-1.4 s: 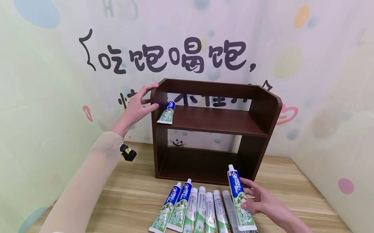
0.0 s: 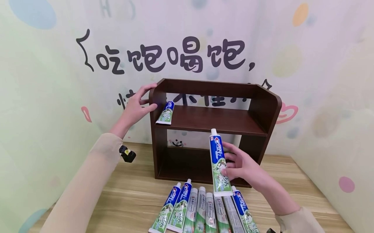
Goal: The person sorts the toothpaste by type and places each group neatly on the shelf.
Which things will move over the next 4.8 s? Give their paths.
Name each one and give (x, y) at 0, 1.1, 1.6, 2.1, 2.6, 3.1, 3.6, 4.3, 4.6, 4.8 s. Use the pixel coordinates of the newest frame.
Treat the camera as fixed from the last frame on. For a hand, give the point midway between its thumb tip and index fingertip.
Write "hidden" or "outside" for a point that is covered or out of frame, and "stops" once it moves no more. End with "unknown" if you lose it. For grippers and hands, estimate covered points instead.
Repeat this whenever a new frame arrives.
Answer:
blue and green toothpaste tube: (219, 163) (208, 126) (202, 113) (197, 107) (192, 104) (189, 108) (189, 111) (188, 113) stops
right hand: (220, 156) (211, 120) (206, 106) (199, 99) (192, 98) (188, 104) (189, 107) (187, 111) stops

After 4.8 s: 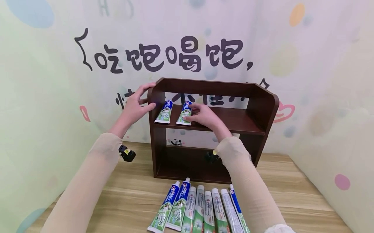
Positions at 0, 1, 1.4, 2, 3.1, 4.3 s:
right hand: (185, 112) (183, 114) (183, 114) (183, 114) (184, 113) (210, 115)

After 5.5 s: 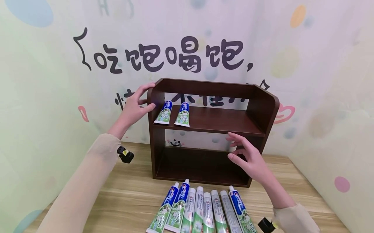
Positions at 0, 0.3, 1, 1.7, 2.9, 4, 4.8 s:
right hand: (228, 144) (229, 150) (232, 161) (233, 170) (237, 194) (236, 202) (232, 203)

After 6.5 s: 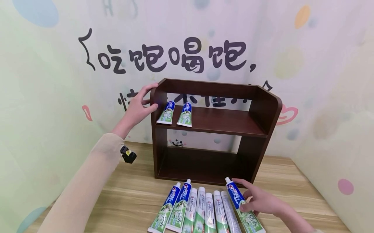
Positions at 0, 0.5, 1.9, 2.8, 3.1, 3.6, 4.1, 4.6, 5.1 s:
blue and green toothpaste tube: (243, 206) (240, 199) (230, 155) (219, 127) (217, 119) (212, 110) (211, 107) (212, 109) (212, 112)
right hand: (235, 193) (234, 182) (227, 141) (219, 117) (218, 109) (213, 102) (211, 101) (213, 105) (212, 108)

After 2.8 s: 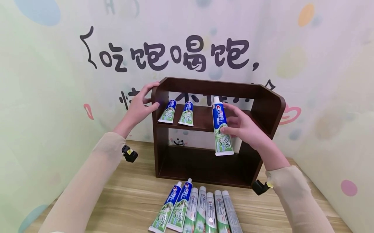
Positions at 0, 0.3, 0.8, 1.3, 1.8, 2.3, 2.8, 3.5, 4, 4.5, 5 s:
blue and green toothpaste tube: (221, 127) (219, 119) (214, 110) (213, 106) (214, 108) (213, 112) (212, 113) stops
right hand: (221, 116) (220, 108) (215, 102) (213, 100) (215, 104) (214, 108) (213, 110) (211, 114) stops

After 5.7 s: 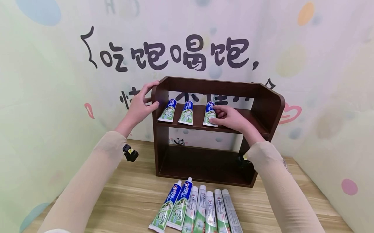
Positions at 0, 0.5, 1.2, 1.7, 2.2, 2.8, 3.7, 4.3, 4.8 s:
right hand: (210, 114) (212, 113) (210, 110) (200, 123) (193, 133) (187, 143) (182, 157) (180, 167) (180, 176)

